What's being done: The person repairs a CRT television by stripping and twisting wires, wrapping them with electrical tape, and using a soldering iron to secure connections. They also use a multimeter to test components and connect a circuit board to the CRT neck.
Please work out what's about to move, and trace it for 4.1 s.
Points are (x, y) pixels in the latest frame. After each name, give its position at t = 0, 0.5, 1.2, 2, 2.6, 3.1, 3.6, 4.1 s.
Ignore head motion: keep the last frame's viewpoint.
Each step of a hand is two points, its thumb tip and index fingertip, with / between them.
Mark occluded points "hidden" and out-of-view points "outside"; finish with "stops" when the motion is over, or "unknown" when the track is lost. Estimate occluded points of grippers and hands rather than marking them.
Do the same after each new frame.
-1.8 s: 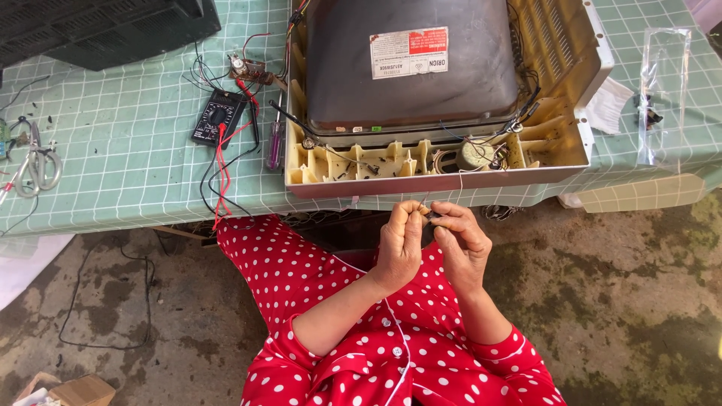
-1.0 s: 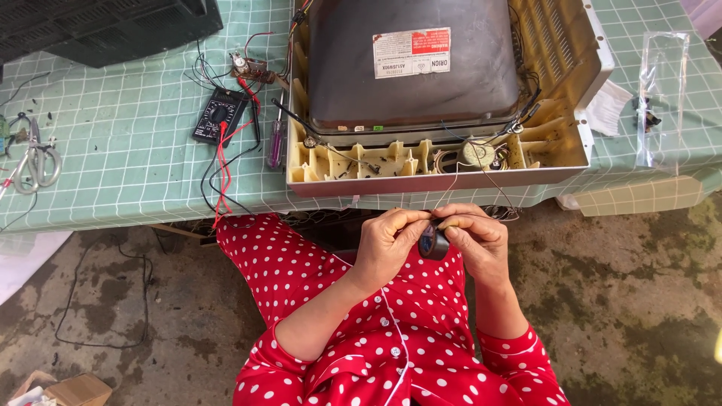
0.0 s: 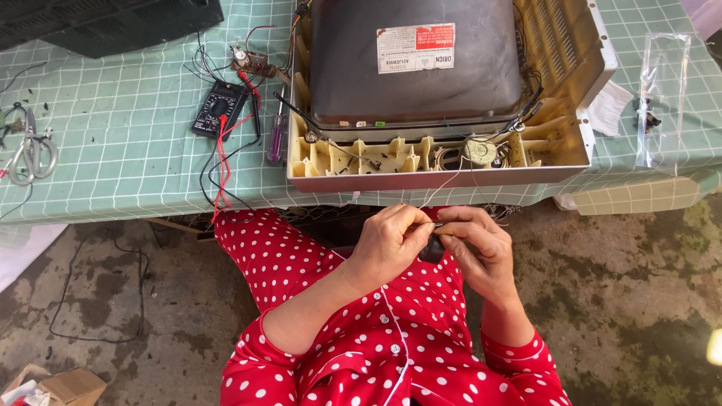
black electrical tape roll: (431, 249) (432, 250) (427, 249) (424, 251) (419, 216) (427, 249) (424, 239) (416, 233)
thin spliced white and brown wires: (428, 204) (424, 207) (428, 214) (424, 213) (431, 208) (421, 211) stops
left hand: (429, 225)/(428, 228) (426, 230)/(424, 234) (423, 229)/(426, 233) (420, 230)/(421, 234) (422, 229)/(421, 234) (427, 231)/(428, 229) (433, 251)/(416, 235) (429, 248)/(416, 222)
right hand: (443, 236)/(439, 233) (440, 237)/(436, 230) (432, 230)/(429, 226) (433, 227)/(433, 205) (436, 227)/(431, 223) (433, 233)/(437, 232) (436, 229)/(441, 229) (428, 220)/(432, 220)

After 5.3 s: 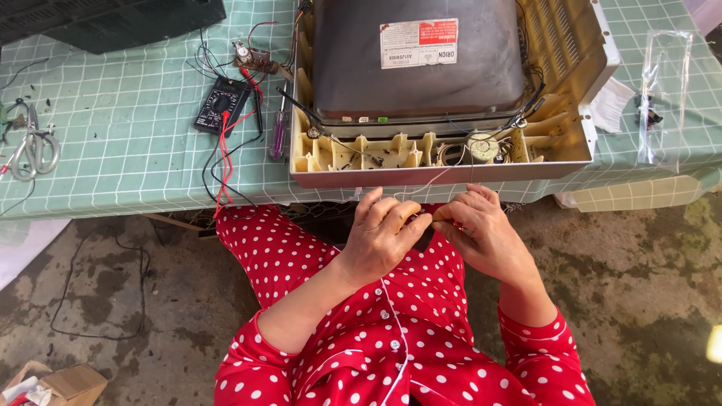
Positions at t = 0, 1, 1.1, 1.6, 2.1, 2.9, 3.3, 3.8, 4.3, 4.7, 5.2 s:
thin spliced white and brown wires: (423, 203) (436, 208) (434, 208) (434, 209) (434, 207) (431, 208) (432, 208) (435, 209) (427, 214) (427, 224) (427, 223)
left hand: (423, 218)/(427, 215) (420, 211)/(420, 211) (420, 209)/(418, 211) (423, 216)/(420, 217) (426, 215)/(423, 213) (422, 222)/(417, 227) (422, 224)/(419, 229) (421, 213)/(417, 215) (418, 220)/(414, 218) (421, 233)/(415, 229) (421, 228)/(416, 224)
right hand: (434, 226)/(441, 224) (434, 221)/(437, 213) (435, 219)/(439, 210) (435, 213)/(440, 211) (439, 210)/(443, 211) (437, 216)/(434, 215) (438, 216)/(435, 216) (435, 216)/(437, 214) (426, 222)/(427, 216) (429, 224)/(432, 222) (432, 223)/(431, 216)

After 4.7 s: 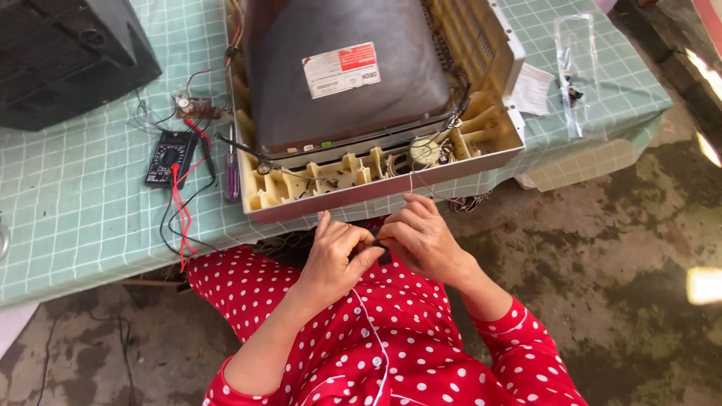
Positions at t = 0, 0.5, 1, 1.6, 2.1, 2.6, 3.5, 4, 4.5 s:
black electrical tape roll: (378, 250) (379, 249) (380, 244) (375, 242) (371, 246) (370, 240) (426, 199) (432, 197) (437, 195)
thin spliced white and brown wires: (379, 238) (380, 237) (390, 226) (380, 229) (384, 225) (391, 219) hidden hidden hidden
left hand: (377, 247)/(371, 244) (378, 242)/(372, 239) (378, 243)/(372, 242) (372, 244)/(365, 239) (362, 243)/(358, 243) (359, 234)/(358, 240) (19, 264)/(1, 262) (14, 249)/outside (10, 236)/outside
right hand: (379, 238)/(381, 235) (382, 237)/(380, 230) (372, 255)/(373, 232) (374, 249)/(377, 238) (366, 252)/(380, 243) (365, 248)/(381, 245) (421, 203)/(428, 198) unknown

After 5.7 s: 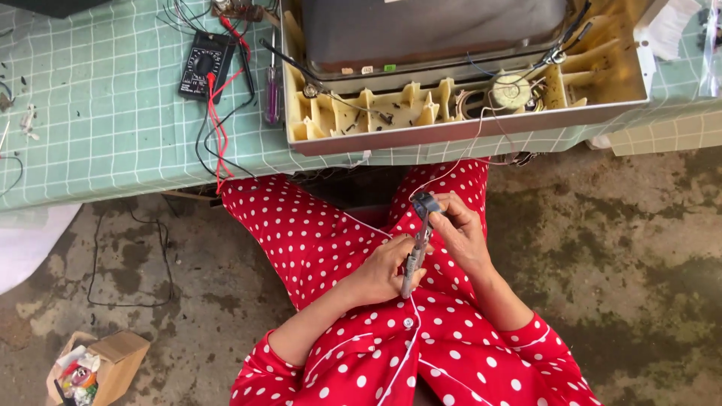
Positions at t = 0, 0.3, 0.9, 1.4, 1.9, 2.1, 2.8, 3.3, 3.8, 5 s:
black electrical tape roll: (425, 205) (419, 211) (416, 223) (417, 226) (419, 233) (418, 235) (416, 223) (387, 203) (382, 206) (398, 223)
grey-handled scissors: (416, 254) (415, 249) (428, 255) (430, 255) (421, 275) (422, 271) (392, 300) (395, 292) (462, 246) (435, 221)
thin spliced white and brown wires: (415, 193) (406, 198) (409, 205) (409, 205) (417, 212) (415, 212) (410, 203) (385, 188) (383, 179) (409, 203)
left hand: (426, 276)/(417, 267) (424, 271)/(415, 261) (416, 277)/(415, 267) (411, 235)/(410, 226) (416, 246)/(417, 233) (417, 245)/(413, 223) (420, 236)/(410, 201) (394, 212)/(364, 173) (398, 209)/(378, 181) (413, 228)/(410, 212)
right hand: (429, 217)/(428, 221) (425, 249)/(418, 225) (441, 257)/(424, 228) (449, 261)/(424, 227) (436, 277)/(410, 239) (432, 268)/(410, 241) (406, 293)/(421, 230) (404, 305)/(399, 264) (427, 235)/(439, 186) (417, 208)/(432, 181)

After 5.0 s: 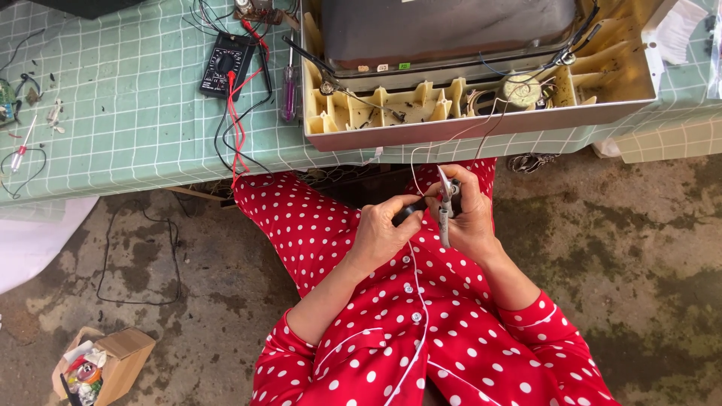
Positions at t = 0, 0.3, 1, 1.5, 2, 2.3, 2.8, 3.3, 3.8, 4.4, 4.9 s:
black electrical tape roll: (408, 211) (406, 210) (393, 202) (388, 201) (380, 206) (381, 206) (382, 209) (383, 208) (376, 201) (370, 191) (379, 200)
grey-handled scissors: (446, 204) (440, 204) (452, 258) (447, 243) (440, 238) (435, 235) (435, 235) (435, 234) (434, 233) (437, 224) (421, 219)
thin spliced white and brown wires: (420, 192) (412, 194) (390, 192) (381, 196) (370, 198) (369, 197) (373, 196) (375, 195) (401, 173) stops
left hand: (424, 216)/(421, 200) (416, 215)/(419, 204) (400, 201)/(398, 194) (399, 204)/(396, 193) (393, 205)/(386, 197) (394, 206)/(386, 198) (396, 208)/(387, 200) (395, 210)/(384, 200) (387, 206)/(373, 191) (381, 206)/(368, 176) (395, 214)/(383, 189)
right hand: (427, 198)/(443, 169) (422, 201)/(436, 165) (431, 278)/(437, 234) (431, 274)/(441, 222) (420, 268)/(429, 215) (420, 265)/(428, 212) (418, 260)/(425, 210) (420, 255)/(424, 217) (422, 250)/(425, 219) (414, 220)/(425, 195) (397, 206)/(417, 186)

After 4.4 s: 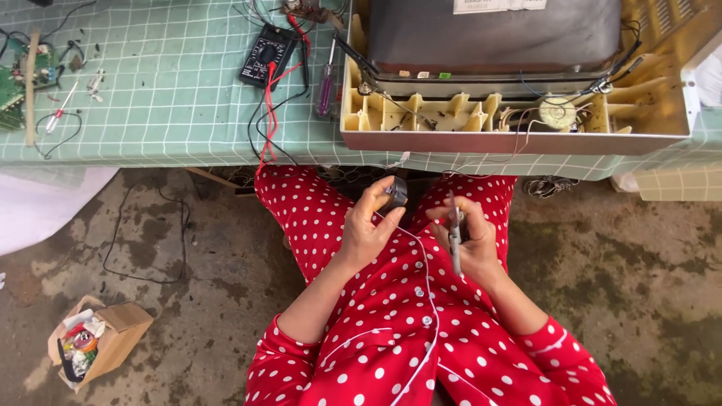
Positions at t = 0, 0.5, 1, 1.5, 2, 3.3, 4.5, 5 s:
black electrical tape roll: (393, 194) (400, 204) (401, 204) (404, 205) (403, 207) (199, 105) (199, 112) (199, 112)
grey-handled scissors: (455, 233) (441, 226) (438, 227) (446, 214) (440, 220) (444, 222) hidden (699, 98)
left hand: (402, 211)/(393, 179) (414, 220)/(407, 193) (412, 220)/(405, 190) (412, 222)/(407, 194) (405, 218)/(406, 198) (207, 111)/(197, 96) (384, 158)/(391, 153) (433, 181)/(429, 162)
right hand: (432, 227)/(446, 204) (418, 212)/(441, 193) (417, 214)/(432, 193) (420, 221)/(434, 185) (416, 225)/(429, 189) (429, 228)/(438, 190) (683, 96)/(680, 83) (611, 142)/(603, 137)

